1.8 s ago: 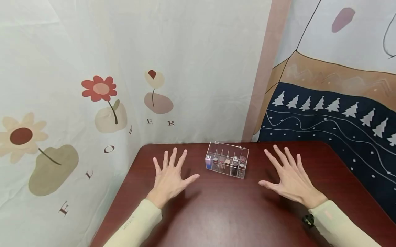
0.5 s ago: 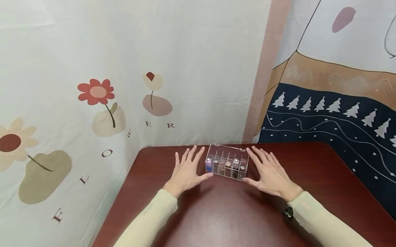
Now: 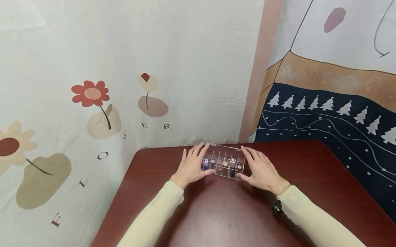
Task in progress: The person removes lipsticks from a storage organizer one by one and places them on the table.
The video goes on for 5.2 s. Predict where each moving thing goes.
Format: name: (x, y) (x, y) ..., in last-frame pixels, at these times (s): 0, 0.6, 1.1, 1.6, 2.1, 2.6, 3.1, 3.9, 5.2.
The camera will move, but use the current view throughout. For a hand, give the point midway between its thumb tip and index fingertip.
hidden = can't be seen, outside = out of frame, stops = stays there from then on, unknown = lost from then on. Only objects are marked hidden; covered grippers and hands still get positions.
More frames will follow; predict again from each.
clear acrylic lipstick organizer: (224, 162) (224, 162) (224, 164) (224, 169) (224, 175) (223, 178) stops
left hand: (207, 158) (206, 156) (205, 160) (204, 166) (203, 173) (203, 177) stops
right hand: (235, 161) (234, 161) (235, 162) (235, 165) (235, 170) (236, 174) (236, 175) (231, 174) (227, 177)

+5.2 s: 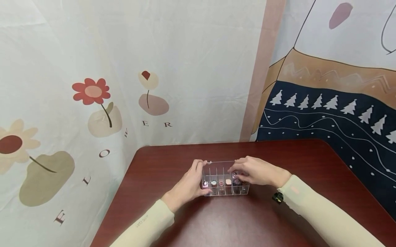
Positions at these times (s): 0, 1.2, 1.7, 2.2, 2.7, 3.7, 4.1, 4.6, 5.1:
pink and blue gradient lipstick: (235, 178) (235, 178) (236, 176) (236, 174) (237, 170) (247, 156) (253, 155) (258, 158) (262, 160)
right hand: (227, 176) (229, 177) (230, 174) (231, 171) (234, 167) (247, 154) (252, 152) (256, 155) (258, 157)

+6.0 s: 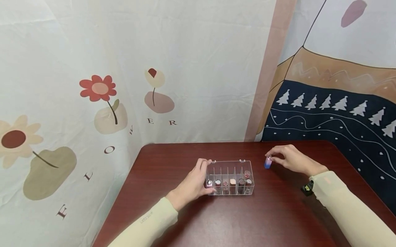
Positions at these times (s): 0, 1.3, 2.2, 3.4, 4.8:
right hand: (264, 159) (256, 159) (246, 167) (240, 174) (241, 175)

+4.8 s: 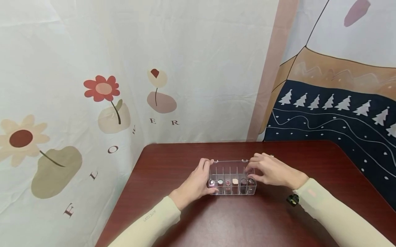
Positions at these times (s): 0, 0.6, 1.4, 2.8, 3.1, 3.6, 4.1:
translucent brown lipstick: (250, 174) (251, 173) (251, 172) (252, 168) (256, 164) (264, 161) (269, 163)
right hand: (243, 175) (243, 175) (245, 171) (250, 162) (253, 159) (260, 158) (267, 158)

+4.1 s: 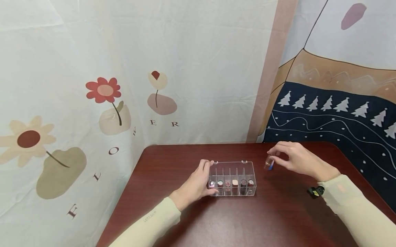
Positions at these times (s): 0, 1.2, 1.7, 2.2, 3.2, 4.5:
translucent brown lipstick: (269, 163) (277, 164) (278, 164) stops
right hand: (266, 159) (275, 160) (274, 161) (274, 161) (274, 159) (258, 169)

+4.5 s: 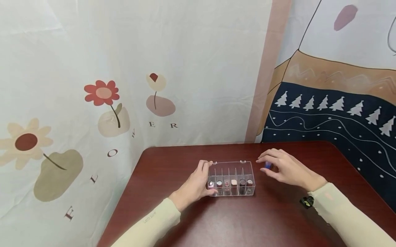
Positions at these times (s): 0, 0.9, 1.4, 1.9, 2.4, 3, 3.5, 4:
right hand: (256, 168) (241, 180) (242, 182) stops

